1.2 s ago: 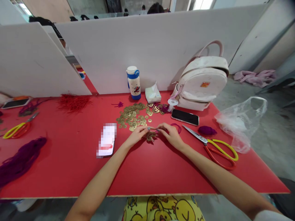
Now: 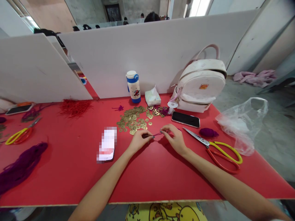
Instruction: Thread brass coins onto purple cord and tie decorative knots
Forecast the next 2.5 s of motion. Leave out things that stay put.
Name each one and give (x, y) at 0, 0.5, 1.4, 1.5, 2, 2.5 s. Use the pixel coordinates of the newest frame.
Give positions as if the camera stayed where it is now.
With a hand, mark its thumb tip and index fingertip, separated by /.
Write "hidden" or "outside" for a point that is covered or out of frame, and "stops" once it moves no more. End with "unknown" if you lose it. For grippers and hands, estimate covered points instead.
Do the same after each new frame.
purple cord: (158, 134) (154, 135) (168, 135) (169, 130) (166, 135) (157, 135)
chain of strung brass coins: (150, 137) (146, 137) (146, 131) (146, 131) (149, 133) (149, 134)
left hand: (154, 137)/(154, 139) (150, 135)/(148, 135) (151, 129)/(148, 131) (151, 129)/(149, 131) (153, 131)/(152, 133) (155, 134)/(153, 135)
right hand: (162, 130)/(161, 132) (155, 142)/(152, 131) (193, 126)/(190, 130) (202, 129)/(198, 133) (181, 130)/(180, 132) (164, 129)/(165, 132)

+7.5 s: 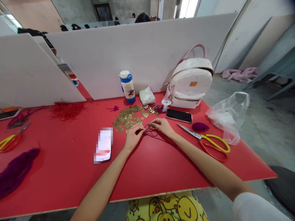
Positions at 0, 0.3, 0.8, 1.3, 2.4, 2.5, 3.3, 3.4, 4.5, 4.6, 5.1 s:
purple cord: (151, 133) (152, 134) (152, 134) (152, 134) (152, 134) (152, 134) (154, 135) (154, 135) (158, 117) (155, 121) (149, 125)
left hand: (145, 129)/(146, 131) (146, 131)/(147, 133) (147, 133)/(148, 135) (146, 132)/(148, 135) (147, 133)/(148, 135) (147, 133)/(148, 135) (145, 130)/(145, 131) (145, 130)/(145, 131) (145, 130)/(146, 129) (145, 129)/(146, 129) (144, 127)/(143, 125)
right hand: (150, 124)/(150, 125) (149, 125)/(151, 126) (150, 123)/(151, 124) (150, 124)/(150, 124) (149, 126)/(148, 125) (149, 126)/(149, 125) (158, 112)/(159, 110) (162, 107)/(162, 106) (202, 76)/(202, 75) (181, 92)/(181, 88) (151, 134)/(151, 140)

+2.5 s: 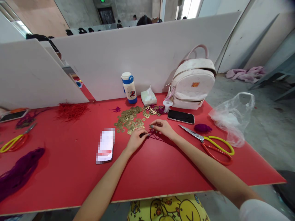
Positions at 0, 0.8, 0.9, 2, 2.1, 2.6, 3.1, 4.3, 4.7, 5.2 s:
purple cord: (154, 135) (156, 136) (156, 136) (159, 118) (157, 122) (150, 126) (153, 125) (155, 122) (155, 123) (152, 127)
chain of strung brass coins: hidden hidden hidden (144, 132) (144, 131) (143, 129) (142, 128) (142, 126) (142, 126) (144, 130)
left hand: (149, 134)/(150, 136) (147, 131)/(147, 132) (147, 131)/(147, 132) (147, 131)/(148, 130) (146, 129)/(147, 129) (145, 128)/(145, 126) (143, 127)/(143, 125) (140, 125)/(141, 124) (140, 126)/(140, 124) (147, 128)/(147, 125)
right hand: (151, 127)/(150, 126) (159, 113)/(160, 111) (163, 108)/(163, 107) (204, 76)/(204, 75) (182, 93)/(182, 89) (152, 134)/(152, 141) (217, 119)/(211, 129) (180, 111)/(182, 122) (179, 110)/(177, 109) (157, 127)/(156, 128)

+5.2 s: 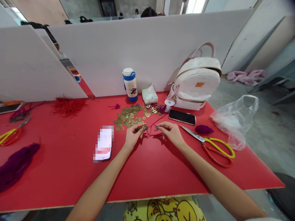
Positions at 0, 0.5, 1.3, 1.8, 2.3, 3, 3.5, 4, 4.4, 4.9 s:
purple cord: (152, 126) (153, 126) (155, 125) (154, 125) (155, 125) (155, 125) (155, 125) (158, 122) (158, 123) (161, 120)
chain of strung brass coins: (144, 129) (147, 131) (148, 133) (147, 132) (148, 133) (148, 134) (149, 133) (145, 131) (145, 130) (148, 131)
left hand: (147, 128)/(146, 124) (149, 129)/(149, 127) (150, 132)/(148, 131) (149, 129)/(146, 131) (150, 130)/(147, 132) (151, 132)/(147, 132) (151, 132)/(147, 133) (148, 130)/(146, 130) (146, 129)/(145, 128) (148, 130)/(148, 128)
right hand: (158, 127)/(156, 127) (156, 131)/(153, 130) (155, 131)/(151, 130) (155, 130)/(153, 130) (154, 131)/(152, 132) (152, 133)/(149, 132) (154, 132)/(150, 132) (171, 116)/(168, 117) (192, 110)/(189, 110) (150, 135)/(148, 127)

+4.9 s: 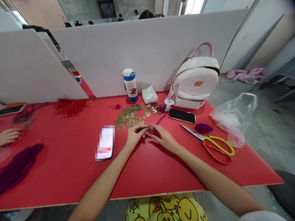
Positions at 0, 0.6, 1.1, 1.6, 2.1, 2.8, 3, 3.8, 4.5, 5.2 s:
purple cord: (161, 119) (159, 130) (157, 130) (160, 129) (160, 129) (160, 129) (160, 129) (160, 129) (157, 128) (165, 146)
chain of strung brass coins: (148, 130) (155, 142) (153, 137) (155, 137) (153, 137) (152, 137) (152, 136) (150, 136) (147, 133) (148, 150)
left hand: (149, 128)/(148, 127) (157, 140)/(159, 142) (156, 136)/(159, 139) (158, 139)/(159, 141) (158, 139)/(159, 135) (158, 139)/(157, 135) (157, 138)/(156, 140) (150, 131)/(154, 132) (153, 133)/(149, 132) (149, 153)/(153, 150)
right hand: (151, 134)/(149, 126) (161, 125)/(160, 131) (159, 127)/(159, 133) (163, 121)/(162, 128) (165, 119)/(160, 124) (164, 120)/(159, 124) (164, 120)/(160, 124) (165, 120)/(160, 124) (163, 121)/(160, 125) (180, 141)/(177, 143)

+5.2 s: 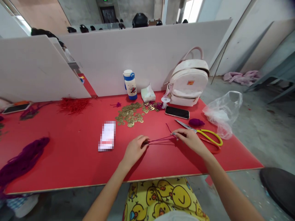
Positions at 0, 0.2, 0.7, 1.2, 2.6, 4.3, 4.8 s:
purple cord: (161, 139) (162, 139) (157, 140) (172, 137) (165, 135) stops
chain of strung brass coins: (146, 142) (142, 143) (140, 143) (136, 144) stops
left hand: (147, 145)/(150, 142) (143, 145)/(146, 141) (139, 150)/(141, 140) (143, 157)/(143, 143) (143, 156)/(143, 143) (131, 169)/(140, 160) (132, 155)/(131, 142)
right hand: (174, 133)/(172, 136) (180, 136)/(175, 136) (170, 140)/(165, 138) (146, 145)/(142, 143) (150, 146)/(146, 144) unknown

